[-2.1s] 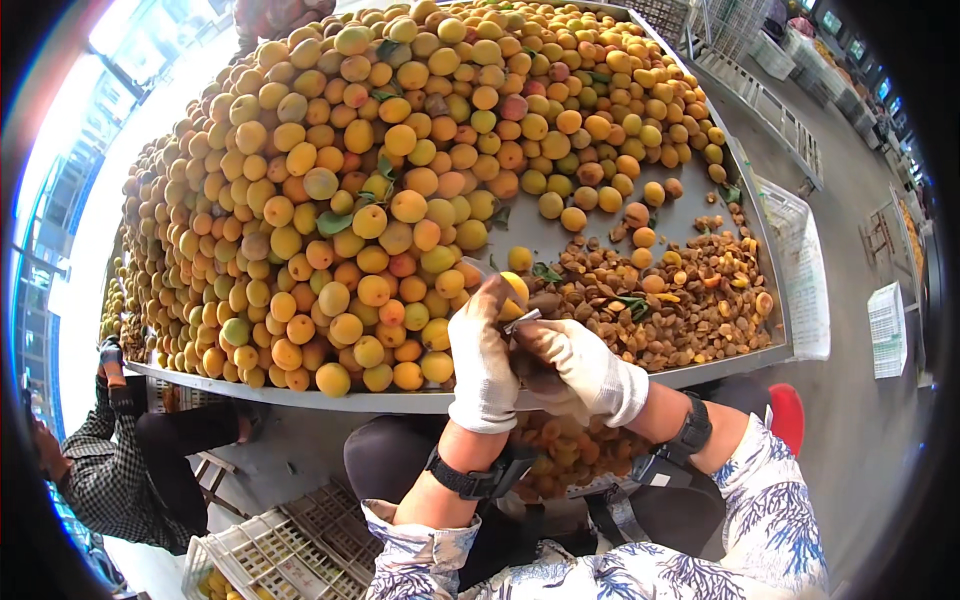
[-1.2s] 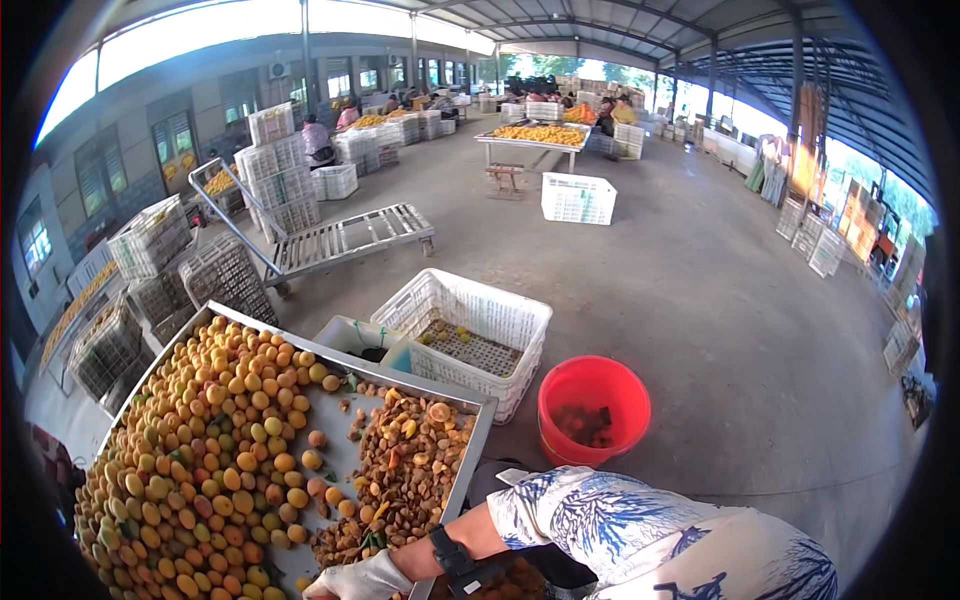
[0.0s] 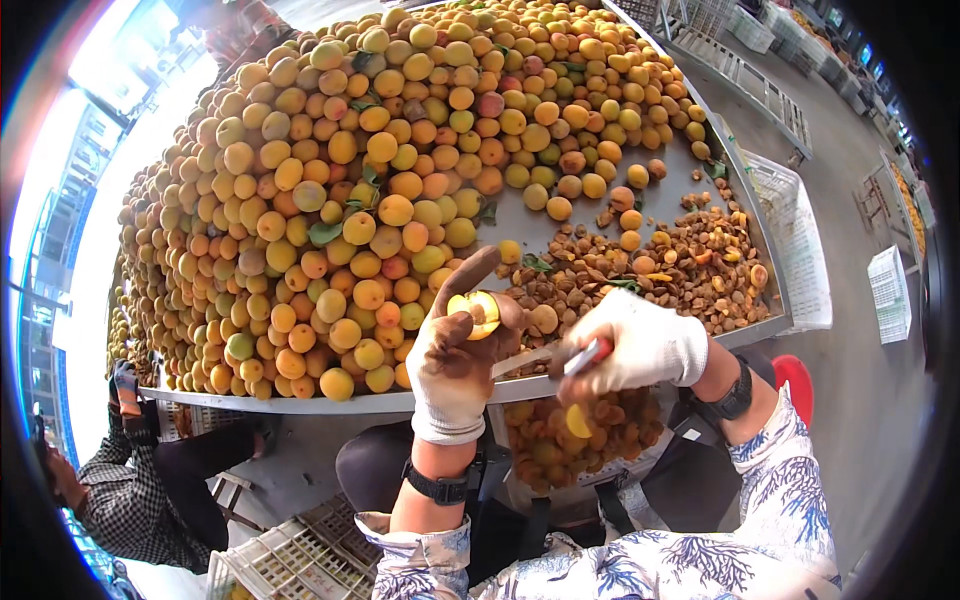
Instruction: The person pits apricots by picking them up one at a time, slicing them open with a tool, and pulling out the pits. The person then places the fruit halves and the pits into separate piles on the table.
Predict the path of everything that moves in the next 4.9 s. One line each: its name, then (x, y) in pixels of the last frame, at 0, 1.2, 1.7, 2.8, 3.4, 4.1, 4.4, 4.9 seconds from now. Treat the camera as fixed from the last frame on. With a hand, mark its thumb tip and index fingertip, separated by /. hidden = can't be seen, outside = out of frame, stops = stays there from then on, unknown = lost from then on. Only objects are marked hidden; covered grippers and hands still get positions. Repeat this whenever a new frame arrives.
red-handled curved pitting knife: (573, 357) (683, 212) (650, 298) (616, 313) (624, 260) (626, 235) (532, 329) (563, 304)
golden yellow apricot: (475, 315) (528, 320) (519, 318) hidden (525, 337) (514, 320) (522, 326) (534, 336)
left hand: (457, 313)/(485, 258) (511, 293)/(540, 259) (469, 277)/(526, 261) (496, 289)/(525, 281) (489, 287)/(531, 295) (476, 273)/(523, 280) (482, 291)/(518, 289) (521, 300)/(536, 298)
right hand: (569, 396)/(570, 379) (631, 209)/(609, 229) (552, 325)/(554, 279) (535, 305)/(532, 292) (564, 258)/(549, 275) (575, 239)/(557, 265) (529, 338)/(513, 305) (567, 300)/(573, 286)

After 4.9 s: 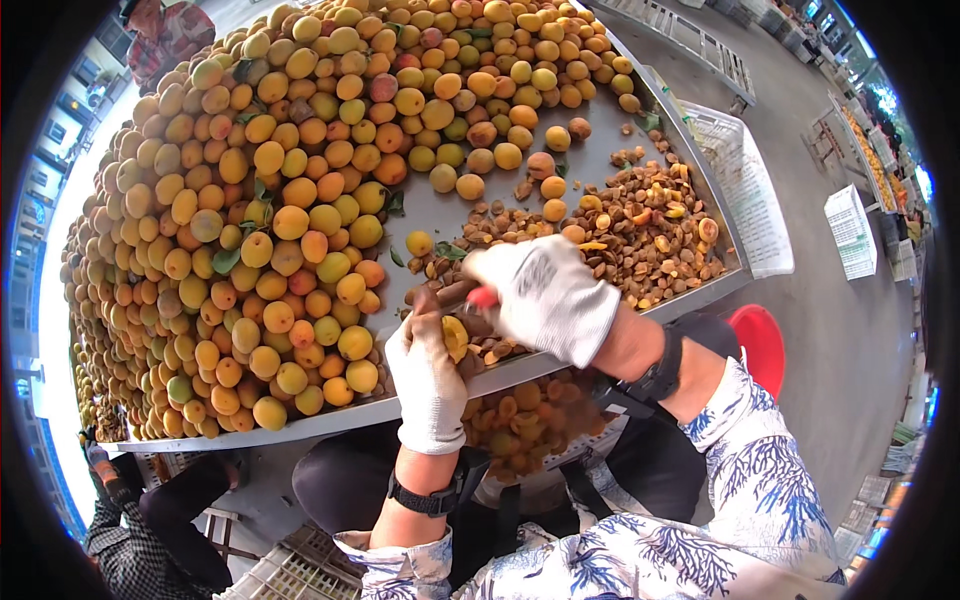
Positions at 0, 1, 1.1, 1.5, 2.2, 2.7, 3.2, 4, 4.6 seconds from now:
red-handled curved pitting knife: (477, 298) (501, 177) (521, 215) (505, 300) (514, 327) (494, 334) (418, 307) (408, 325) (400, 340)
golden yellow apricot: (451, 337) (523, 385) (519, 419) hidden hidden hidden hidden hidden hidden
pale yellow apricot: (442, 177) (452, 226) (460, 265) (449, 320) (446, 358) (428, 333) (398, 303) (396, 319) (394, 330)
left hand: (428, 302)/(449, 294) (538, 391)/(541, 337) (522, 388)/(516, 322) (471, 339)/(458, 290) (461, 378)/(465, 308) (430, 354)/(434, 282) (423, 306)/(423, 275) (376, 305)/(396, 296) (371, 330)/(405, 302)
right hand: (481, 294)/(486, 277) (473, 238)/(460, 206) (490, 284)/(467, 241) (489, 332)/(472, 293) (510, 350)/(523, 332) (483, 364)/(485, 348) (427, 346)/(430, 318) (381, 344)/(382, 322) (414, 351)/(423, 384)

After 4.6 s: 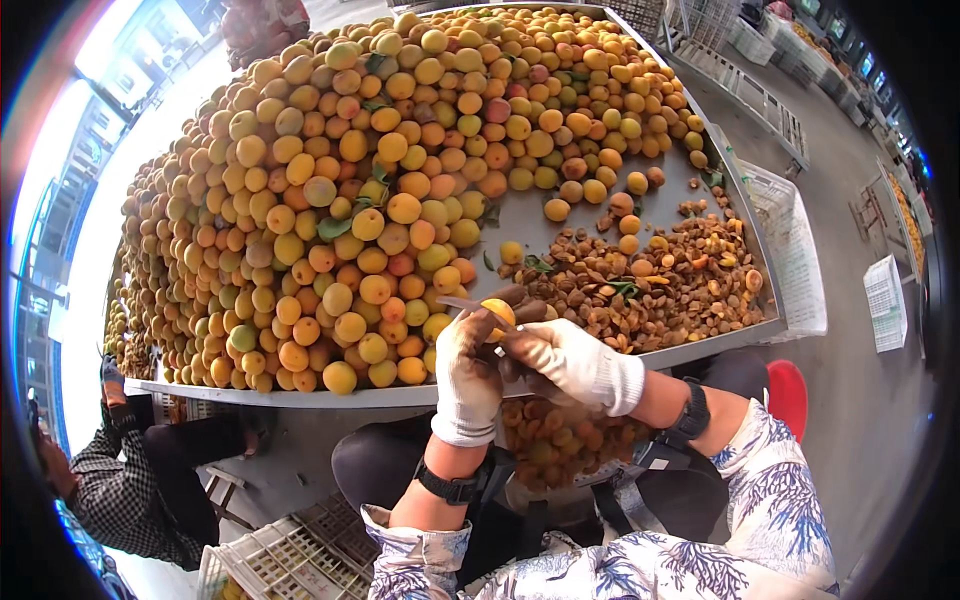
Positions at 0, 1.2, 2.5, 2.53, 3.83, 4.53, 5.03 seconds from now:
red-handled curved pitting knife: (502, 325) (619, 283) (641, 255) (640, 256) (519, 232) (583, 305) (563, 325)
pale yellow apricot: (495, 318) (502, 346) (545, 344) (544, 345) hidden hidden hidden
small yellow apricot: (511, 252) (511, 252) (511, 252) (511, 252) (516, 255) (519, 301) (513, 303)
left hand: (474, 314)/(506, 297) (503, 348)/(515, 289) (556, 362)/(568, 303) (556, 361)/(570, 304) (622, 393)/(630, 371) (527, 312)/(515, 280) (515, 312)/(510, 285)
right hand: (516, 335)/(511, 369) (579, 332)/(568, 312) (593, 271)/(572, 275) (591, 270)/(570, 277) (518, 262)/(533, 239) (579, 316)/(577, 316) (561, 338)/(549, 327)

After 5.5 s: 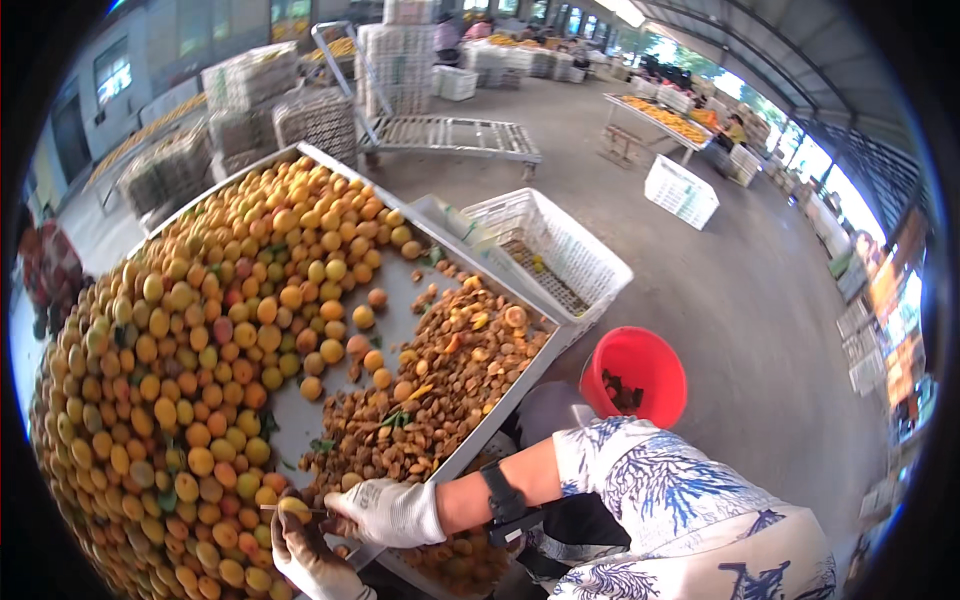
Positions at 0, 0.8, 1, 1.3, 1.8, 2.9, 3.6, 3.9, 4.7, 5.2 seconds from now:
red-handled curved pitting knife: (318, 511) (304, 526) (332, 506) (319, 456) (327, 461) (373, 448) (378, 450) (373, 419) (328, 488) (340, 466)
small yellow apricot: (294, 511) (299, 525) (311, 506) (319, 511) (334, 514) (323, 510) (342, 530) (312, 529) hidden hidden
left hand: (281, 520)/(292, 502) (307, 525)/(312, 515) (288, 515)/(302, 501) (318, 513)/(295, 489) (317, 521)/(323, 489) (327, 516)/(311, 493) (354, 520)/(325, 497) (315, 513)/(307, 498) (390, 541)/(386, 521) (360, 524)/(332, 507)
right hand: (339, 531)/(338, 516) (317, 540)/(344, 553) (329, 520)/(351, 538) (319, 485)/(330, 486) (329, 489)/(336, 498) (329, 472)/(322, 456) (349, 462)/(339, 468) (342, 434)/(334, 436) (341, 506)/(323, 483) (335, 499)/(339, 484)

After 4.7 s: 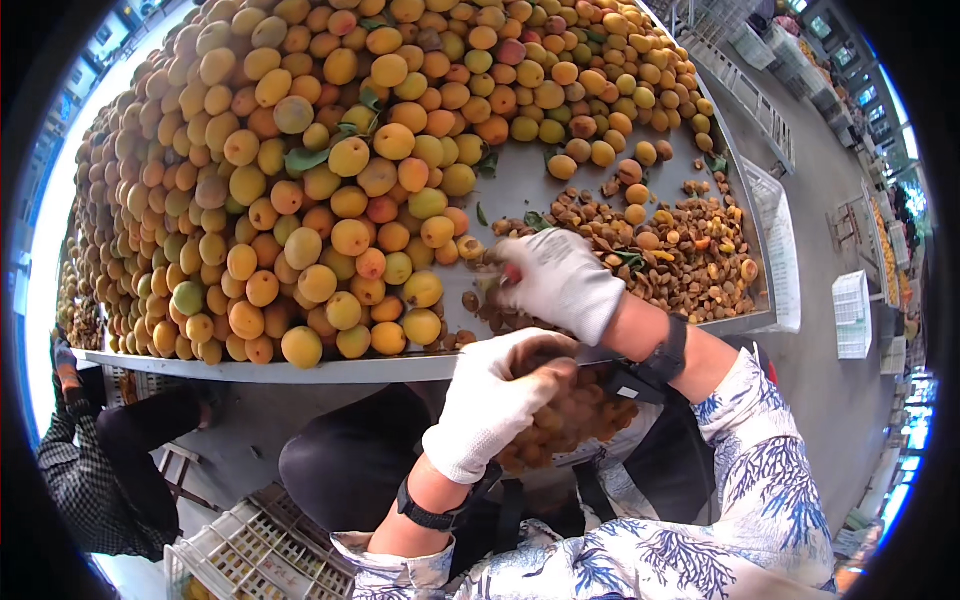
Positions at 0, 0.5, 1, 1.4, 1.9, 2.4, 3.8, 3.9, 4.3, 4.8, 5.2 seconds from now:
red-handled curved pitting knife: (506, 271) (560, 260) (487, 234) (540, 292) (728, 263) (665, 225) (677, 193) (670, 188) (571, 164) (587, 244) (606, 265)
yellow apricot piece: (470, 247) (470, 247) (471, 242) (486, 301) (569, 294) (571, 299) (576, 316) (580, 324) hidden hidden hidden
orange apricot: (561, 167) (561, 167) (561, 167) (561, 167) (561, 167) (561, 167) (561, 167) (561, 167) (557, 171) (549, 276) (549, 280)
left hand: (562, 373)/(569, 349) (537, 332)/(517, 293) (488, 321)/(476, 297) (481, 305)/(481, 270) (567, 308)/(553, 270) (568, 318)/(559, 277) (563, 288)/(568, 274) (571, 300)/(577, 276) (614, 369)/(617, 340) (555, 308)/(534, 253) (559, 302)/(549, 257)
right hand: (504, 298)/(502, 263) (531, 288)/(532, 276) (481, 263)/(499, 239) (521, 314)/(498, 277) (693, 236)/(643, 279) (663, 177)/(661, 239) (662, 171)/(652, 190) (645, 178)/(630, 183) (569, 184)/(573, 158) (562, 262)/(545, 275) (574, 288)/(553, 261)

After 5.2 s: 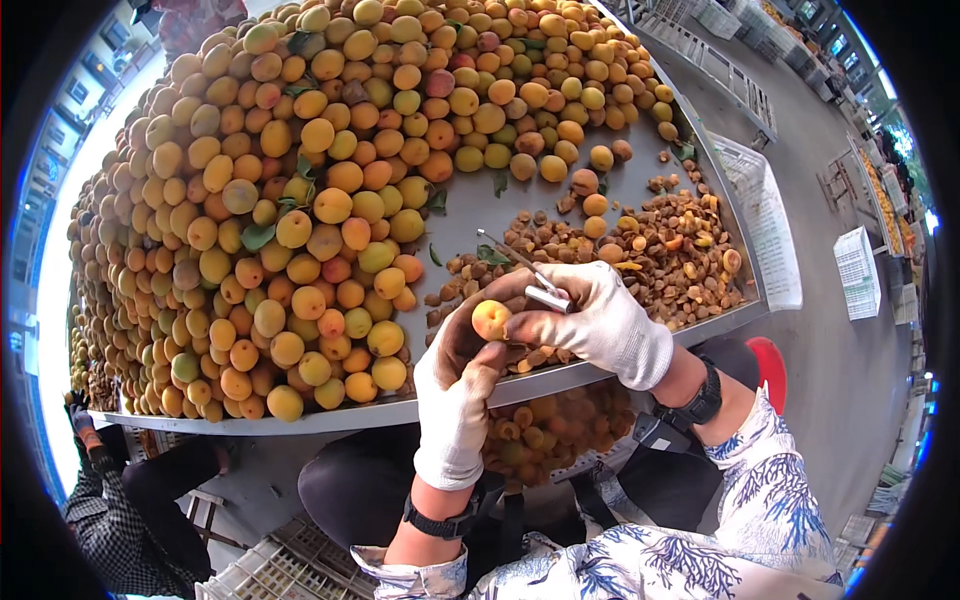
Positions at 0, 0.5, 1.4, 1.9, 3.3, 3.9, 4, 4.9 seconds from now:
red-handled curved pitting knife: (549, 295) (524, 326) (492, 337) (454, 316) (493, 338) (504, 339) (504, 341) (477, 364)
orange apricot: (490, 319) (455, 308) (440, 313) hidden (455, 330) stops
left hand: (502, 342)/(494, 293) (461, 327)/(452, 290) (450, 312)/(448, 305) (463, 327)/(467, 329) (475, 329)/(465, 316) (467, 318)/(473, 325) (466, 320)/(470, 328) (453, 326)/(467, 334)
right hand: (513, 327)/(497, 297) (511, 350)/(511, 332) (478, 353)/(484, 326) (483, 349)/(488, 384) (507, 357)/(512, 334) (512, 365)/(515, 354) (512, 368)/(513, 358) (489, 369)/(479, 400)

